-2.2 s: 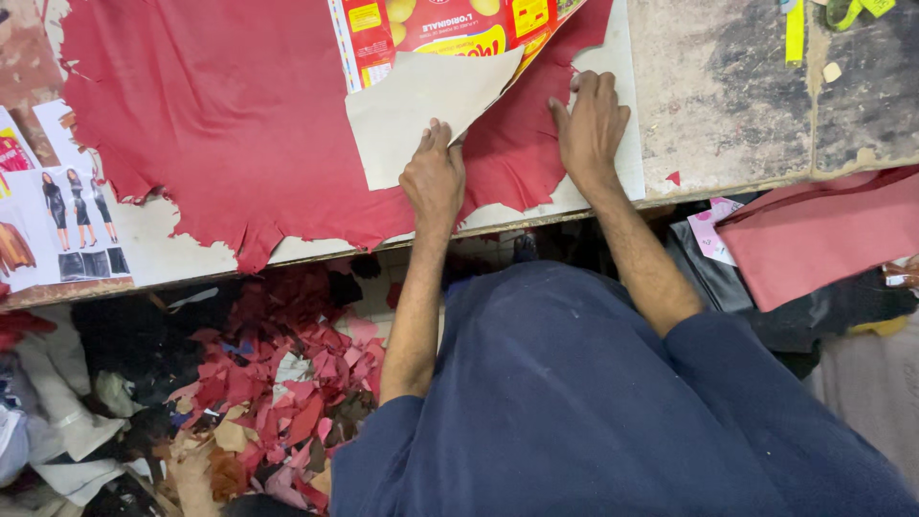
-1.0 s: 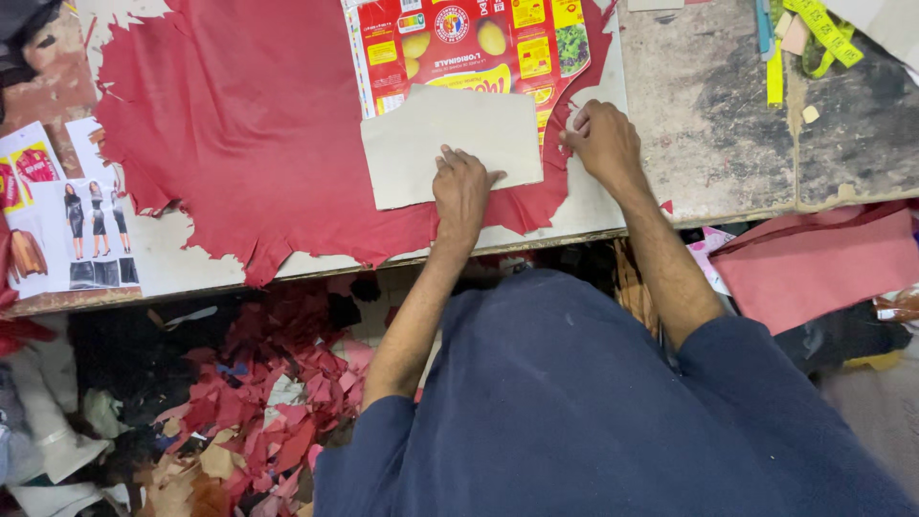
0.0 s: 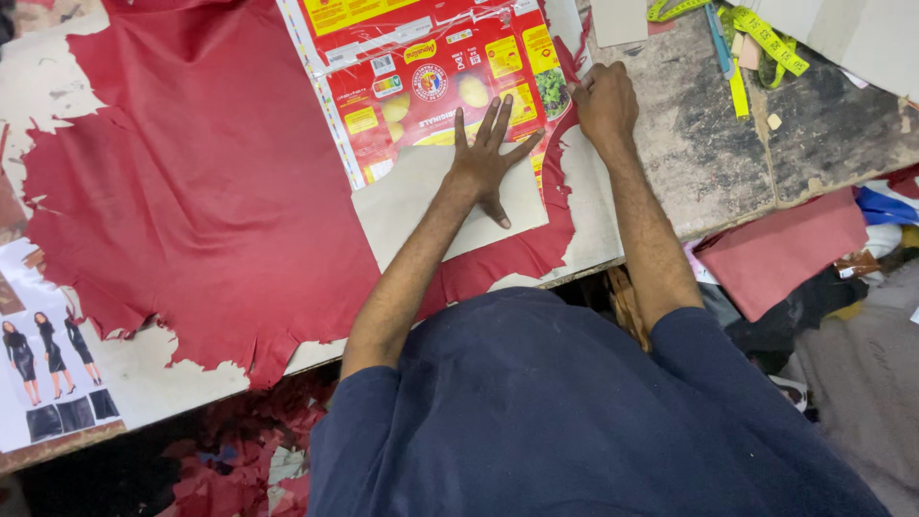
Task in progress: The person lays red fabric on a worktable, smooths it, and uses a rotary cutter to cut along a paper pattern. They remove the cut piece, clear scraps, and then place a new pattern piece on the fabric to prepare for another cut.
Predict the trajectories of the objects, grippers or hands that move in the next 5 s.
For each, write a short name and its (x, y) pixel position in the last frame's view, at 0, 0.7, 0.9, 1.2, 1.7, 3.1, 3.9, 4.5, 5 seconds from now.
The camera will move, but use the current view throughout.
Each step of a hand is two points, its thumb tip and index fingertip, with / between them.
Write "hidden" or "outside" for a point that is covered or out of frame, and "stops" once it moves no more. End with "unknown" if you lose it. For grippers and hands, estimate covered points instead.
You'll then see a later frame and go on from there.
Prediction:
red and yellow printed cardboard pattern: (438, 122) (439, 120) (438, 117) (439, 118) (450, 142) (460, 190) (445, 143) (444, 148) (448, 151)
small piece of tailor's chalk: (774, 122) (774, 122) (774, 122) (759, 129) (736, 139) hidden (575, 122) (563, 124) (546, 221)
left hand: (500, 232)/(541, 129) (516, 209)/(548, 133) (515, 187)/(560, 117) (513, 207)/(560, 116) (465, 218)/(475, 194) (408, 230)/(446, 223) (521, 211)/(531, 138) (523, 217)/(549, 123) (521, 214)/(549, 119)
right hand: (570, 86)/(587, 85) (578, 80)/(601, 50) (589, 86)/(599, 51) (766, 114)/(792, 65) (744, 144)/(742, 123) (561, 232)/(539, 225) (569, 125)/(577, 116) (559, 128)/(569, 123) (547, 225)/(551, 216)

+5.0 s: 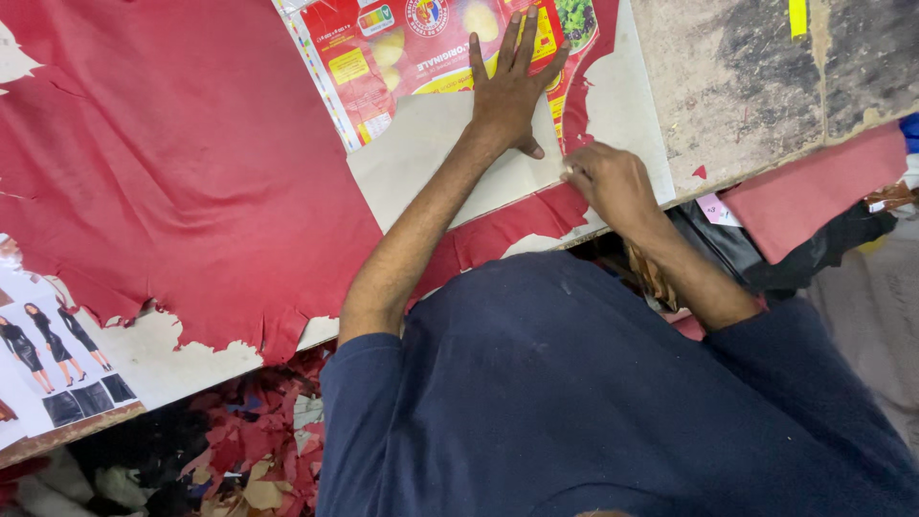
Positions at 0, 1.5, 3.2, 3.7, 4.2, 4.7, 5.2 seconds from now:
red and yellow printed cardboard pattern: (449, 89) (456, 103) (450, 110) (445, 112) (451, 118) (454, 109) (458, 88)
small piece of tailor's chalk: (566, 171) (566, 189) (637, 119) (642, 119) stops
left hand: (534, 159)/(567, 44) (418, 219)/(376, 194) (404, 209)/(373, 186) (409, 214)/(388, 191) (414, 212)/(397, 191) (411, 204)/(394, 184) (411, 199)/(393, 178)
right hand: (565, 174)/(570, 163) (568, 184)/(569, 174) (636, 105)/(645, 97) unknown

